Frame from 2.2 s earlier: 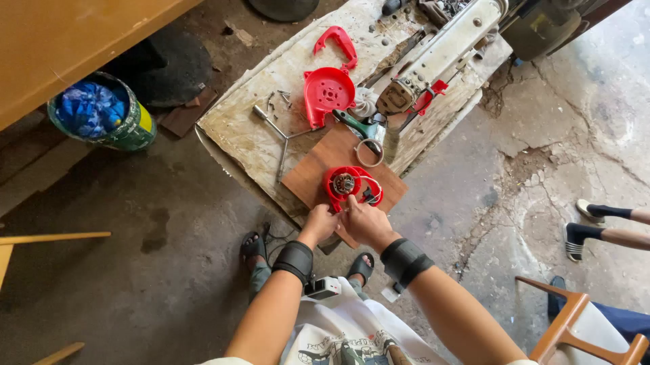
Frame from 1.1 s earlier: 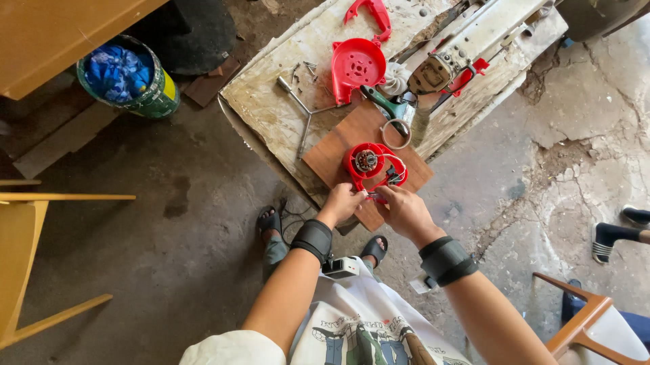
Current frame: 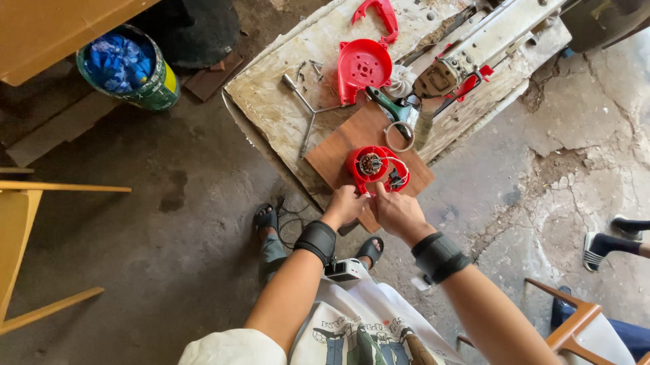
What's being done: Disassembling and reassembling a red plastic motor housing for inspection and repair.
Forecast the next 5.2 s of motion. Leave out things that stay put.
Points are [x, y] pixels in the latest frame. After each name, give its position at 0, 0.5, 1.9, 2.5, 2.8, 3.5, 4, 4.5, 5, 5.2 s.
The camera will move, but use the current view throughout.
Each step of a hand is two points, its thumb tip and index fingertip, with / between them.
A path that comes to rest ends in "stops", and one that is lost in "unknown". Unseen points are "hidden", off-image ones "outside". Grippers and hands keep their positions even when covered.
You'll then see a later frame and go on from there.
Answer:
right hand: [371, 201]/[381, 194] [373, 199]/[387, 193] [378, 195]/[382, 186] [369, 196]/[381, 189] [369, 200]/[372, 188] [372, 201]/[369, 187] [370, 200]/[376, 185] [368, 192]/[380, 187] [371, 199]/[370, 189] [368, 196]/[378, 190]

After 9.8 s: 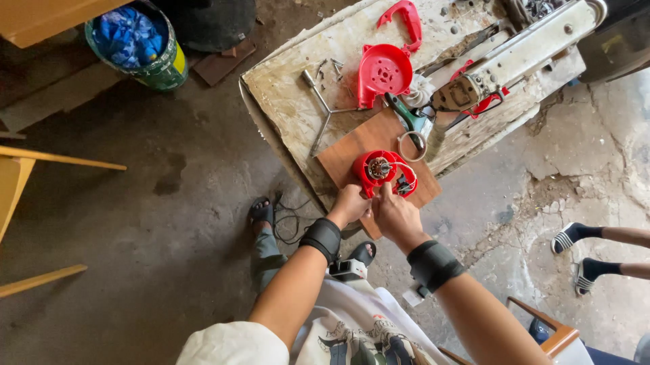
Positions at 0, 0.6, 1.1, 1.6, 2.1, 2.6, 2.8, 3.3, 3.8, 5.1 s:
right hand: [374, 199]/[386, 195] [376, 203]/[381, 195] [378, 207]/[377, 195] [370, 201]/[380, 194] [374, 208]/[378, 196] [372, 200]/[382, 188] [392, 204]/[398, 191] [386, 209]/[388, 200] [386, 213]/[379, 201] [381, 207]/[379, 189]

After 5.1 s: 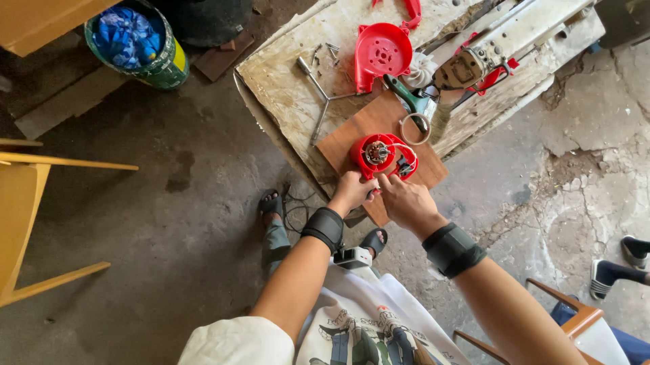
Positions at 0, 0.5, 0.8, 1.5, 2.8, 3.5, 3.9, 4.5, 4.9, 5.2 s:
red motor housing with motor and cord: [384, 159] [384, 160] [383, 161] [381, 161] [382, 162] [383, 162] [384, 162] [388, 160] [397, 158] [416, 158]
small red-handled screwdriver: hidden hidden hidden hidden hidden hidden hidden [387, 194] [442, 225] [461, 238]
left hand: [376, 181]/[376, 187] [376, 182]/[375, 187] [374, 182]/[374, 185] [373, 182]/[374, 185] [376, 183]/[372, 187] [373, 181]/[372, 184] [373, 180]/[370, 186] [375, 185]/[372, 184] [363, 189]/[359, 183] [359, 185]/[355, 189]
right hand: [385, 195]/[382, 177] [386, 200]/[381, 178] [376, 193]/[385, 185] [375, 192]/[385, 183] [380, 204]/[379, 187] [381, 205]/[377, 186] [373, 197]/[378, 188] [382, 201]/[386, 190] [435, 225]/[438, 218] [455, 234]/[457, 230]

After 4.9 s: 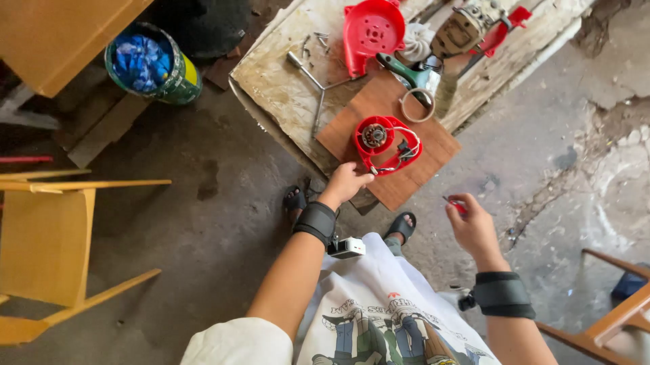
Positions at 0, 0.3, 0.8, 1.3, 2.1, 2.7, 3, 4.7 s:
red motor housing with motor and cord: [387, 144] [388, 144] [387, 145] [381, 146] [392, 157] stops
small red-handled screwdriver: [457, 206] [482, 217] [490, 220] [492, 220] [501, 219] [498, 211] [503, 221] hidden
left hand: [371, 177]/[368, 172] [365, 174]/[363, 178] [363, 174]/[364, 173] [364, 173]/[364, 175] [304, 180]/[303, 174] [244, 182]/[241, 174] [242, 188]/[237, 181] unknown
right hand: [449, 206]/[453, 199] [475, 214]/[477, 209] [482, 216]/[484, 210] [485, 216]/[486, 212] [492, 213]/[493, 210] [490, 203]/[497, 200] [490, 219]/[507, 211] [465, 131]/[465, 112]

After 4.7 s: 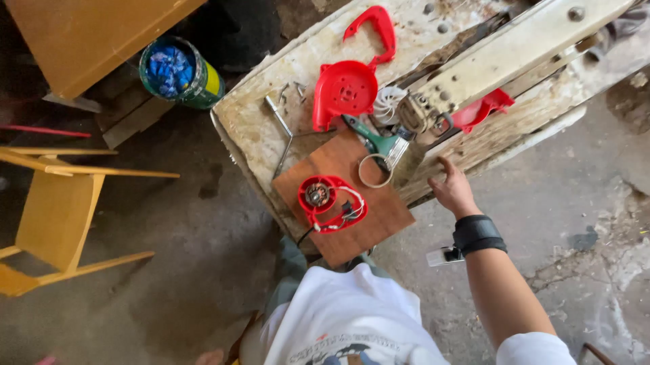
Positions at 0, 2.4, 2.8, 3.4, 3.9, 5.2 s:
red motor housing with motor and cord: [331, 203] [331, 203] [331, 203] [331, 203] [331, 203] [326, 186]
red curved handle cover: [379, 23] [407, 4] [363, 50] [328, 225] [336, 209] [336, 202]
right hand: [433, 178]/[441, 157] [404, 276]/[422, 275] [399, 200]/[412, 189] [368, 212]/[363, 203] [358, 204]/[359, 195] [356, 187]/[368, 181]

